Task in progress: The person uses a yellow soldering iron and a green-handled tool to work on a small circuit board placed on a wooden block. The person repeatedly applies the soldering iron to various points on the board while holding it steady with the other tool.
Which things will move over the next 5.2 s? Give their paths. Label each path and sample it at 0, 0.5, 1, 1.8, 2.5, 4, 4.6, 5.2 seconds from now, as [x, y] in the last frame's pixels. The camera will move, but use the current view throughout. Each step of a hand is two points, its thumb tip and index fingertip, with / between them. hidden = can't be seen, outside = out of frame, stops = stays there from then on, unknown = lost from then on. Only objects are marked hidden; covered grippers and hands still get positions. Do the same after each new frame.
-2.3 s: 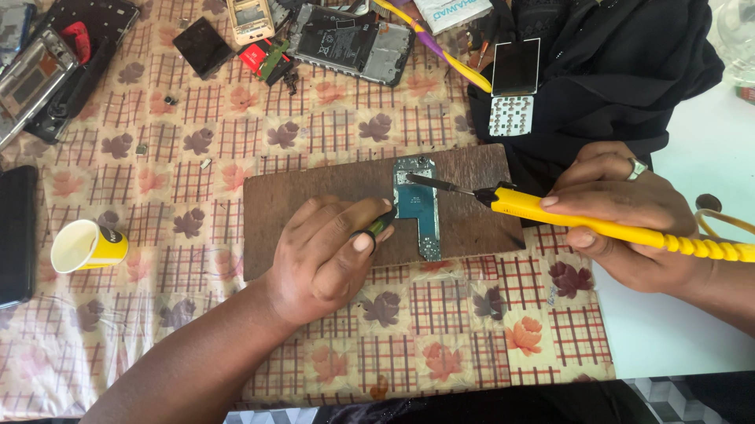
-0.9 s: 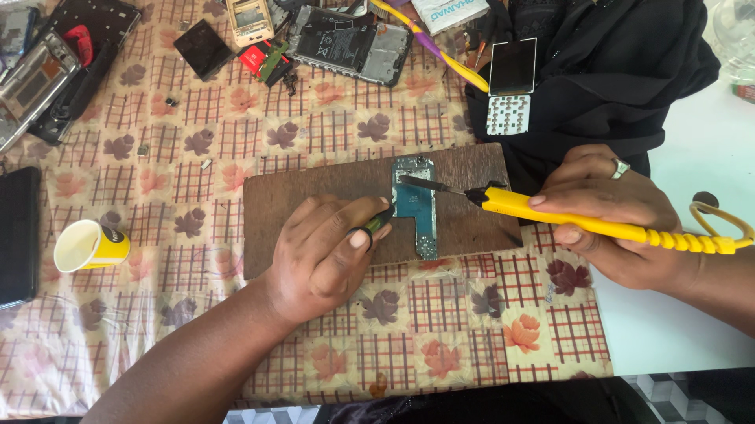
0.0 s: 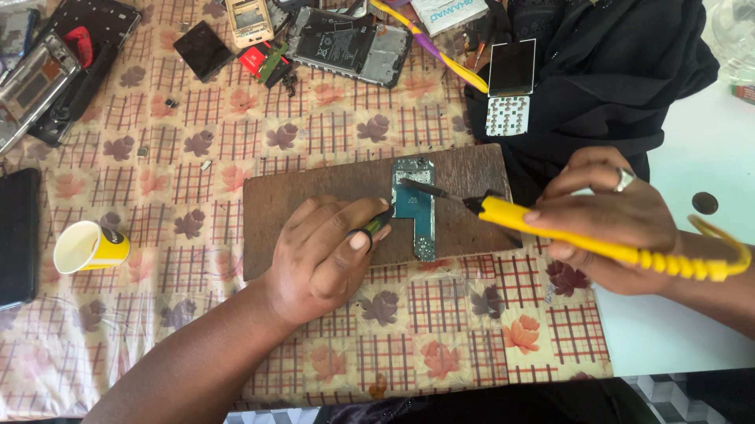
yellow soldering iron: [559, 230] [559, 212] [555, 220] [560, 210] [551, 231] [546, 242] [572, 194] [580, 196]
left hand: [383, 225]/[364, 230] [382, 225]/[364, 231] [383, 225]/[363, 231] [383, 224]/[363, 231] [383, 225]/[364, 230] [381, 225]/[366, 224] [382, 223]/[356, 232] [377, 227]/[347, 227]
right hand: [541, 257]/[529, 219] [545, 236]/[527, 199] [539, 243]/[528, 206] [546, 233]/[532, 194] [530, 253]/[520, 220] [524, 263]/[514, 231] [568, 210]/[547, 183] [576, 211]/[548, 189]

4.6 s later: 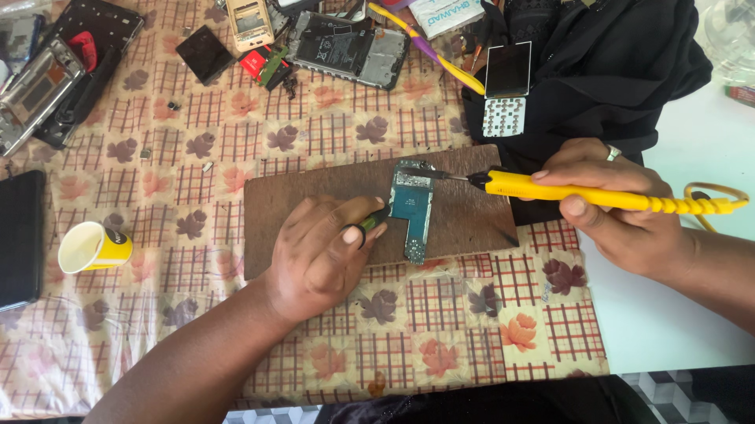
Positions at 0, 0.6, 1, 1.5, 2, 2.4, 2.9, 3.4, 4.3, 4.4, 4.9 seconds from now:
yellow soldering iron: [569, 193] [577, 195] [569, 199] [568, 210] [599, 178] [587, 137] [578, 149] [571, 170] [545, 253] [535, 266] [581, 143]
left hand: [383, 221]/[357, 227] [378, 225]/[348, 222] [378, 225]/[347, 220] [379, 224]/[346, 218] [377, 221]/[342, 212] [372, 220]/[333, 196] stops
right hand: [564, 209]/[544, 182] [573, 209]/[545, 188] [566, 213]/[542, 185] [556, 227]/[537, 195] [582, 191]/[565, 161] [561, 140]/[549, 129] [538, 161]/[531, 142] [531, 180]/[524, 155] [495, 257]/[498, 230] [496, 272]/[498, 242] [551, 149]/[531, 137]

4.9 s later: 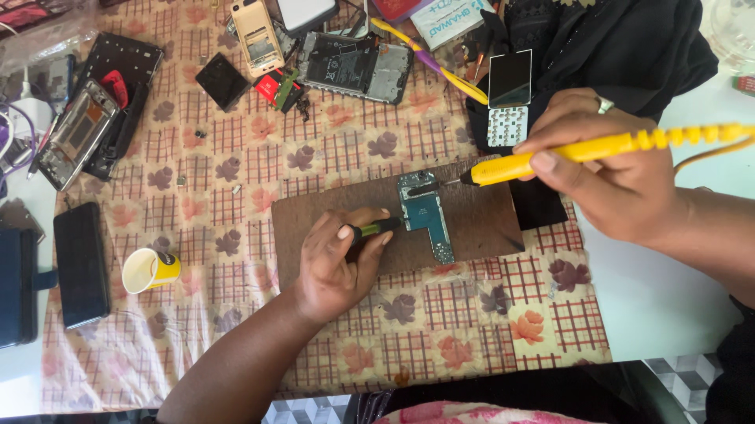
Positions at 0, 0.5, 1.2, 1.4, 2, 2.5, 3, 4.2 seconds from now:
yellow soldering iron: [566, 154] [559, 145] [556, 154] [554, 162] [561, 160] [557, 165] [554, 176] [554, 180]
right hand: [539, 161]/[523, 149] [534, 152]/[521, 142] [526, 165]/[516, 150] [523, 173]/[514, 156] [534, 168]/[526, 153] [523, 178]/[514, 153] [520, 186]/[511, 166] [523, 194]/[516, 172]

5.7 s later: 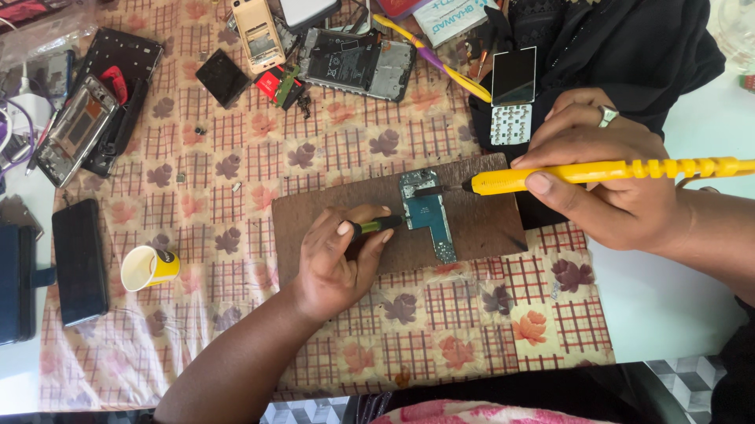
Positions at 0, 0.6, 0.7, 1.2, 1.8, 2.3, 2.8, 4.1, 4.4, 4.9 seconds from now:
yellow soldering iron: [564, 174] [550, 229] [544, 239] [570, 181] [565, 182] [552, 237] [572, 122] [570, 150] [565, 136] [563, 163]
right hand: [532, 184]/[520, 169] [508, 232]/[508, 210] [508, 239]/[505, 219] [531, 191]/[524, 171] [528, 192]/[521, 172] [508, 234]/[507, 215] [551, 128]/[534, 135] [535, 159]/[523, 149] [541, 142]/[525, 137] [531, 170]/[522, 158]

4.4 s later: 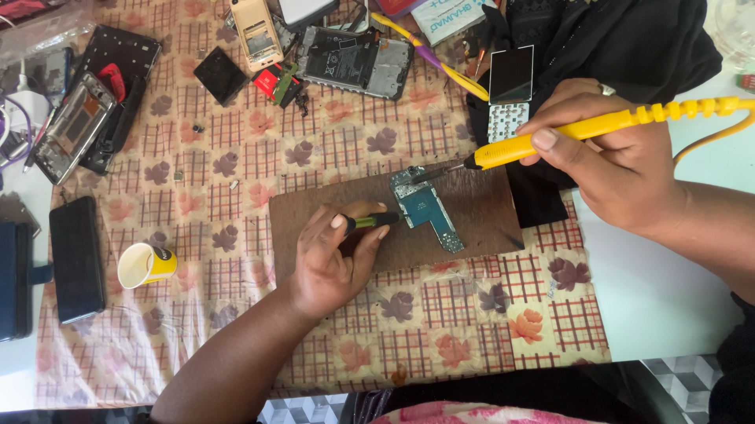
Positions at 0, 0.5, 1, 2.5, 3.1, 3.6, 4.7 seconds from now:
yellow soldering iron: [566, 133] [564, 161] [559, 170] [568, 148] [565, 167] [545, 264] [564, 181]
teal L-shaped circuit board: [422, 208] [422, 208] [422, 226] stops
right hand: [542, 139]/[525, 135] [531, 167]/[522, 155] [526, 182]/[514, 167] [544, 151]/[531, 145] [532, 174]/[524, 163] [507, 257]/[504, 240] [532, 186]/[525, 178]

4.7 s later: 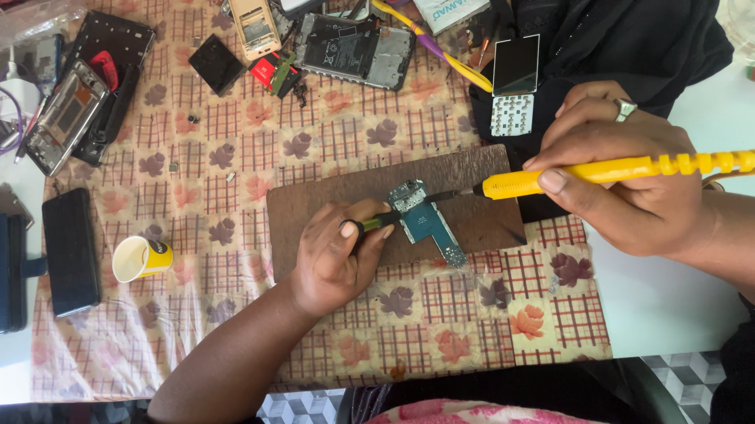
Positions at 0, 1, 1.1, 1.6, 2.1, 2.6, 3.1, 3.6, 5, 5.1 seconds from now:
yellow soldering iron: [578, 175] [587, 134] [588, 136] [572, 176] [558, 240] [558, 247] [581, 159] [571, 180] [577, 162] [573, 166]
right hand: [544, 180]/[537, 171] [564, 135]/[546, 134] [561, 137]/[541, 135] [534, 185]/[525, 173] [520, 247]/[515, 224] [517, 245]/[515, 228] [549, 167]/[534, 154] [535, 189]/[522, 175] [541, 170]/[528, 156] [538, 176]/[528, 161]

